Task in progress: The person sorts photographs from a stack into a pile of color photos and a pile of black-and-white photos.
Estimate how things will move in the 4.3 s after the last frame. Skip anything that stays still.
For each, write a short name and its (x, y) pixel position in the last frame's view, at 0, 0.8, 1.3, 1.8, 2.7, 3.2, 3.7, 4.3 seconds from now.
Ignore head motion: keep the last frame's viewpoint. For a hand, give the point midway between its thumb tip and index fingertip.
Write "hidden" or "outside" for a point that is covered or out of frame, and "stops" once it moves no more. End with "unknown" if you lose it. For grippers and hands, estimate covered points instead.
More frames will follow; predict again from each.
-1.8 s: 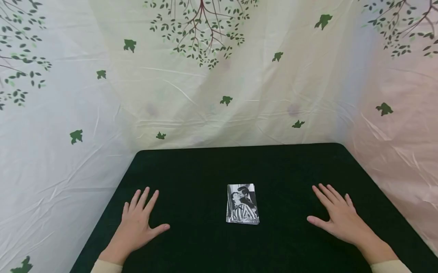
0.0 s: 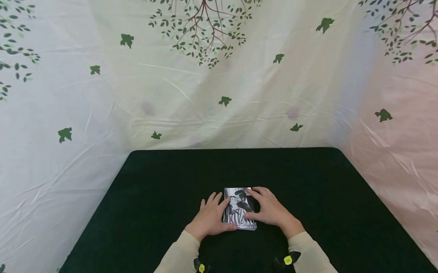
black-and-white photo of a couple, one in stripes: (240, 208) (238, 209) (238, 208) (237, 206) (237, 203) (235, 199) (235, 196) (221, 202)
left hand: (235, 211) (234, 209) (229, 207) (228, 209) (225, 207) (223, 204) (222, 197) (207, 202)
right hand: (246, 202) (244, 204) (243, 203) (243, 202) (245, 195) (245, 193) (247, 190) (234, 198)

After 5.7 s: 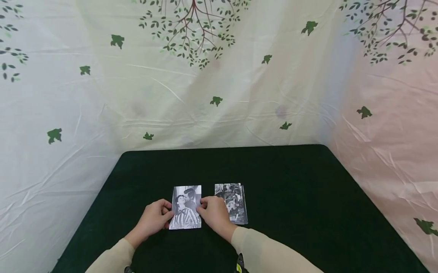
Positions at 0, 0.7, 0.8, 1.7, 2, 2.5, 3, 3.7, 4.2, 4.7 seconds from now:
black-and-white photo of a crowded scene: (231, 203) (231, 203) (231, 203) (231, 203) (231, 203) (231, 203) (231, 203) (223, 197) stops
left hand: (174, 210) (172, 208) (173, 208) (172, 208) (172, 209) (177, 202) (209, 198) (216, 202) (219, 204) (219, 205)
right hand: (199, 204) (196, 202) (196, 202) (196, 203) (196, 204) (209, 195) (243, 192) (242, 197) stops

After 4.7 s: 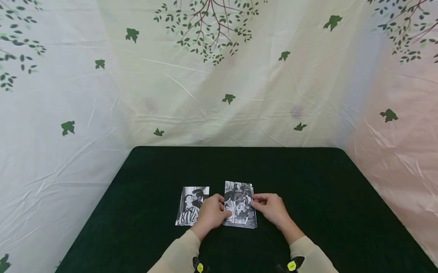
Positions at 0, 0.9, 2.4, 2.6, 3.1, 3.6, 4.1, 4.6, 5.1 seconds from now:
black-and-white photo of a crowded scene: (239, 202) (239, 204) (242, 197) (241, 196) (236, 194) (210, 202) (199, 200) (192, 204) (192, 205)
left hand: (228, 206) (229, 206) (228, 196) (227, 195) (222, 192) (196, 199) (185, 197) (180, 202) (180, 204)
right hand: (252, 200) (253, 200) (256, 192) (256, 192) (251, 191) (227, 198) (214, 198) (206, 201) (206, 205)

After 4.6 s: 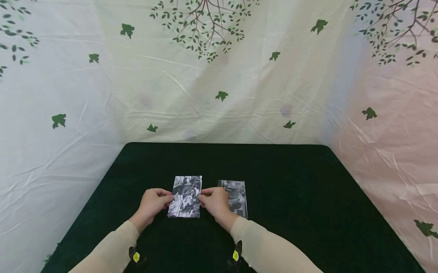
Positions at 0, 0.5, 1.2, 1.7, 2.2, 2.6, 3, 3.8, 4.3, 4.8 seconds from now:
dark gray black-and-white photo: (233, 199) (233, 199) (233, 199) (233, 199) (233, 199) (233, 199) (233, 199) (233, 199) (232, 197) (225, 194)
left hand: (174, 195) (174, 197) (175, 197) (175, 198) (175, 198) (176, 196) (195, 193) (220, 194) stops
right hand: (199, 194) (199, 198) (200, 197) (200, 197) (200, 196) (204, 189) (241, 179) (246, 191) (244, 193) (241, 193)

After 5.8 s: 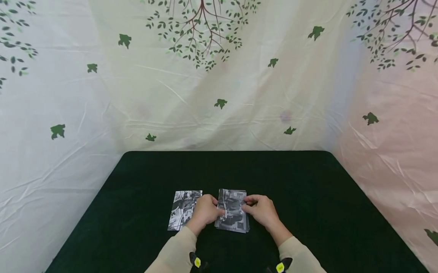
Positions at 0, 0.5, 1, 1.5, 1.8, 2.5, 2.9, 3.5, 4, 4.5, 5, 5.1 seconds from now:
dark gray black-and-white photo: (231, 210) (231, 210) (231, 208) (233, 203) (235, 199) (234, 197) (231, 198) (207, 199) (189, 207) (186, 208) stops
left hand: (221, 208) (221, 208) (220, 209) (224, 203) (224, 199) (221, 192) (218, 195) (194, 197) (177, 203) (174, 204) stops
right hand: (244, 203) (244, 203) (245, 201) (248, 196) (250, 191) (249, 190) (246, 193) (222, 197) (203, 203) (200, 206) (199, 210) (200, 210)

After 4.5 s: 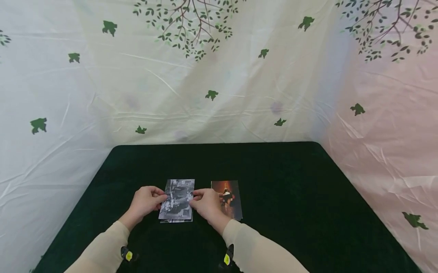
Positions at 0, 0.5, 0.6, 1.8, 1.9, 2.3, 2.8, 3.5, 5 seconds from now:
orange-toned color photo: (226, 199) (226, 199) (226, 199) (226, 199) (226, 199) (226, 199) (226, 199) (201, 188) (228, 205)
left hand: (166, 196) (166, 199) (166, 199) (166, 200) (165, 200) (173, 198) (208, 196) (210, 194) (219, 199)
right hand: (191, 197) (191, 201) (191, 201) (192, 200) (192, 199) (224, 184) (238, 189) (231, 191) (235, 194)

